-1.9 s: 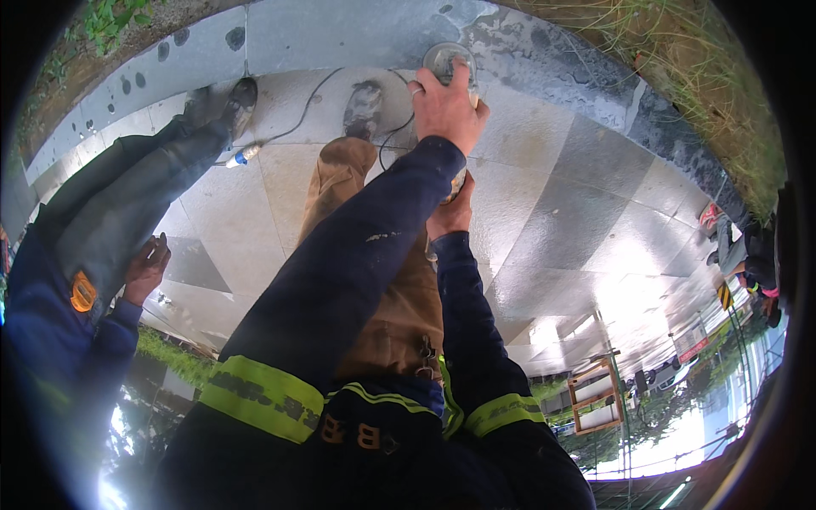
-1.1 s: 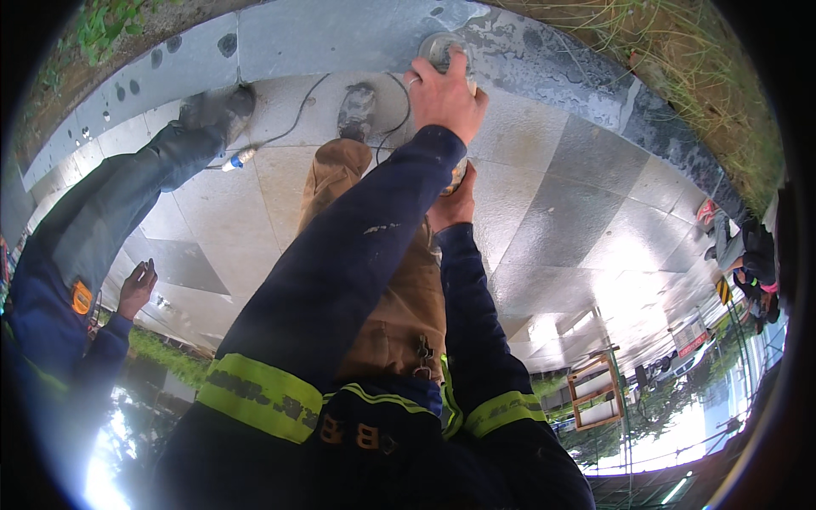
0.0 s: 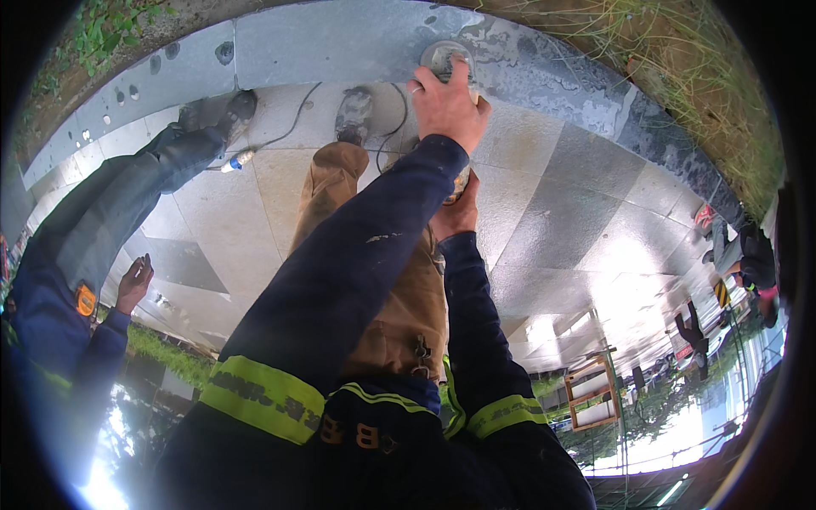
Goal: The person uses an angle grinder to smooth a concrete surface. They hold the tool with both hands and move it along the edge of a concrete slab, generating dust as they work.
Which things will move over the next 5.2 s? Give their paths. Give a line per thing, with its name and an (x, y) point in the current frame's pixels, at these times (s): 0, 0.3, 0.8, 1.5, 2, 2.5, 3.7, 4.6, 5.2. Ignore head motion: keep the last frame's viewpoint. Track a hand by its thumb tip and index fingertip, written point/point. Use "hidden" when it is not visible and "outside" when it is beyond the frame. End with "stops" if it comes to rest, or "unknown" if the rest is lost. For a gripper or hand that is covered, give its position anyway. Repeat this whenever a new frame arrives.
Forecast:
corded angle grinder: (454, 119) (461, 117) (445, 130) (447, 140) (440, 144) (439, 139) (443, 104) (432, 101) (452, 85)
left hand: (483, 99)/(457, 56) (489, 97)/(462, 54) (472, 110)/(444, 68) (471, 125)/(447, 84) (467, 129)/(443, 88) (467, 125)/(442, 83) (466, 83)/(442, 40) (463, 82)/(438, 38) (478, 68)/(451, 25)
right hand: (419, 187)/(466, 166) (426, 185)/(471, 162) (420, 198)/(461, 173) (416, 207)/(458, 184) (413, 209)/(456, 187) (411, 206)/(454, 185) (409, 174)/(455, 153) (400, 175)/(448, 152) (412, 155)/(460, 136)

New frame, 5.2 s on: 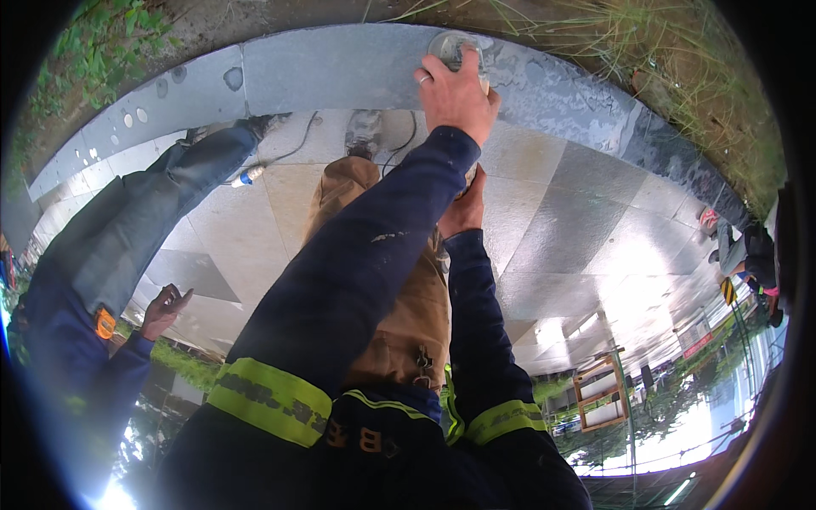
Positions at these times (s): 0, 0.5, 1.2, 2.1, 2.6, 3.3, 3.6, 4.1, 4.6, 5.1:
corded angle grinder: (463, 111) (453, 117) (460, 121) (454, 193) (437, 163) (436, 163) (436, 164) (422, 162) (423, 164) (444, 175)
left hand: (488, 94)/(461, 50) (481, 97)/(454, 55) (487, 104)/(463, 60) (476, 184)/(453, 145) (459, 154)/(434, 114) (459, 154)/(438, 115) (456, 154)/(434, 113) (445, 149)/(420, 110) (447, 152)/(425, 112) (466, 166)/(447, 125)
right hand: (425, 181)/(470, 159) (419, 185)/(465, 163) (422, 189)/(467, 168) (426, 254)/(467, 233) (409, 230)/(449, 205) (406, 230)/(447, 205) (404, 230)/(445, 205) (404, 231)/(437, 203) (404, 233)/(437, 205) (407, 234)/(450, 213)

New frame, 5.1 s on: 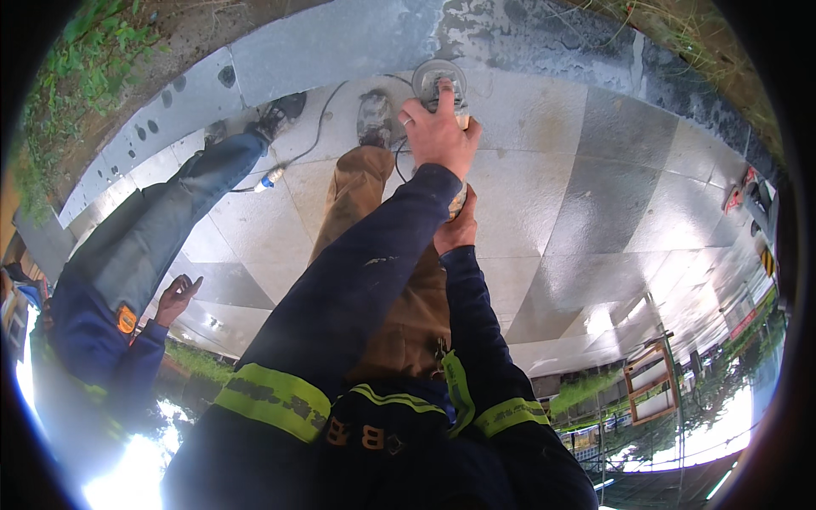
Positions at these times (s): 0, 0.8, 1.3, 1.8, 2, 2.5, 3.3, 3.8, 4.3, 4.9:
corded angle grinder: (447, 138) (448, 131) (451, 136) (466, 135) (456, 131) (462, 134) (456, 134) (455, 122) (448, 127) (458, 123)
left hand: (468, 124)/(438, 83) (471, 120)/(441, 79) (475, 125)/(447, 84) (485, 121)/(460, 78) (484, 118)/(458, 75) (483, 116)/(456, 73) (475, 119)/(448, 77) (477, 107)/(449, 65) (471, 111)/(440, 71) (477, 109)/(447, 66)
right hand: (419, 207)/(464, 181) (424, 204)/(467, 179) (428, 205)/(471, 181) (431, 202)/(475, 179) (431, 201)/(474, 177) (432, 202)/(474, 178) (432, 204)/(472, 177) (430, 196)/(471, 171) stops

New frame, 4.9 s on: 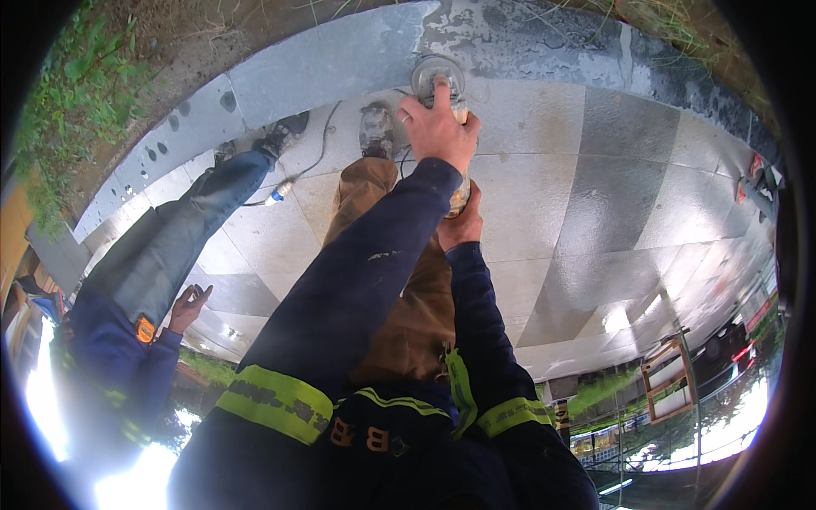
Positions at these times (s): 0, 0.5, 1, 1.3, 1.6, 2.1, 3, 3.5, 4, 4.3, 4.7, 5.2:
corded angle grinder: (449, 134) (437, 127) (433, 129) (437, 121) (446, 121) (434, 119) (437, 125) (438, 111) (434, 119) (440, 110) (441, 111) (446, 104)
left hand: (465, 119)/(432, 79) (458, 109)/(424, 72) (455, 109)/(421, 71) (455, 106)/(423, 67) (463, 104)/(431, 66) (455, 99)/(422, 61) (450, 101)/(414, 66) (459, 92)/(425, 53) (456, 95)/(421, 58) (464, 89)/(430, 51) (460, 89)/(427, 53) (466, 86)/(431, 46)
right hand: (428, 206)/(466, 179) (429, 206)/(459, 173) (428, 206)/(457, 173) (427, 200)/(459, 167) (432, 200)/(465, 169) (427, 197)/(459, 164) (432, 199)/(464, 167) (429, 193)/(464, 158) (429, 191)/(464, 160) (432, 189)/(468, 156) stops

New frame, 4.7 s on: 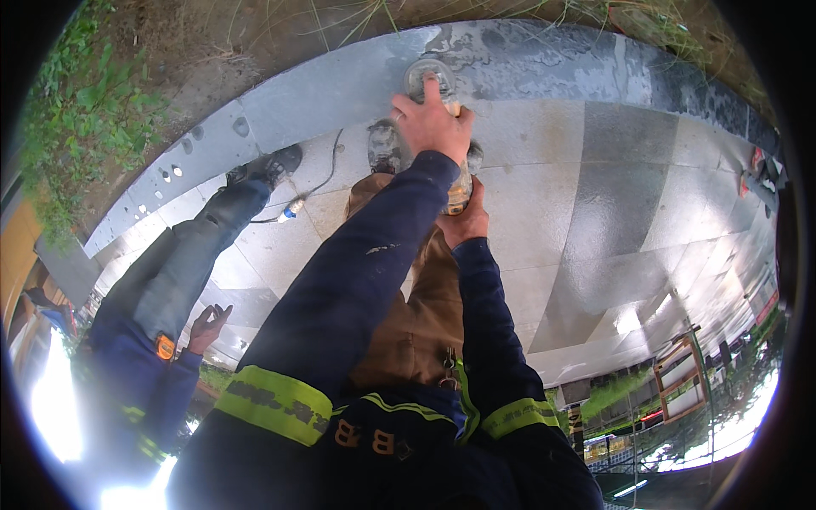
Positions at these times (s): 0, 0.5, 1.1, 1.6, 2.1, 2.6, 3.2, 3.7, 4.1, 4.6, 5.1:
corded angle grinder: (445, 134) (450, 127) (451, 127) (453, 117) (452, 126) (450, 120) (461, 114) (454, 113) (455, 111) (468, 105) (450, 103)
left hand: (463, 111)/(430, 78) (468, 109)/(434, 72) (465, 105)/(432, 70) (470, 100)/(436, 62) (470, 103)/(435, 68) (470, 100)/(435, 64) (476, 96)/(443, 60) (474, 89)/(441, 54) (478, 84)/(443, 49) (483, 82)/(449, 45) (468, 80)/(434, 46)
right hand: (443, 207)/(471, 172) (442, 206)/(473, 172) (442, 199)/(475, 166) (443, 194)/(477, 161) (445, 199)/(479, 166) (442, 197)/(476, 163) (452, 191)/(485, 157) (453, 193)/(483, 155) (454, 187)/(484, 152) (462, 183)/(492, 148) (448, 183)/(477, 147)

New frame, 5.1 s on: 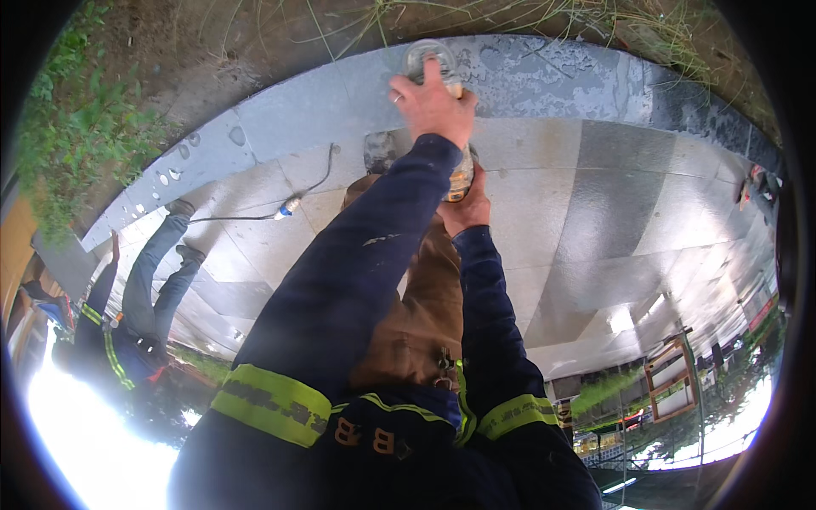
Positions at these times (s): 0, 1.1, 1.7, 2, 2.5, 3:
corded angle grinder: (445, 119) (426, 140) (444, 122) (428, 159) (447, 168) (458, 166)
left hand: (464, 96)/(431, 61) (451, 113)/(414, 79) (462, 100)/(430, 63) (444, 138)/(411, 106) (463, 151)/(432, 115) (474, 149)/(441, 114)
right hand: (440, 196)/(471, 161) (433, 212)/(460, 176) (439, 203)/(467, 165) (432, 231)/(456, 197) (439, 236)/(467, 205) (454, 236)/(479, 203)

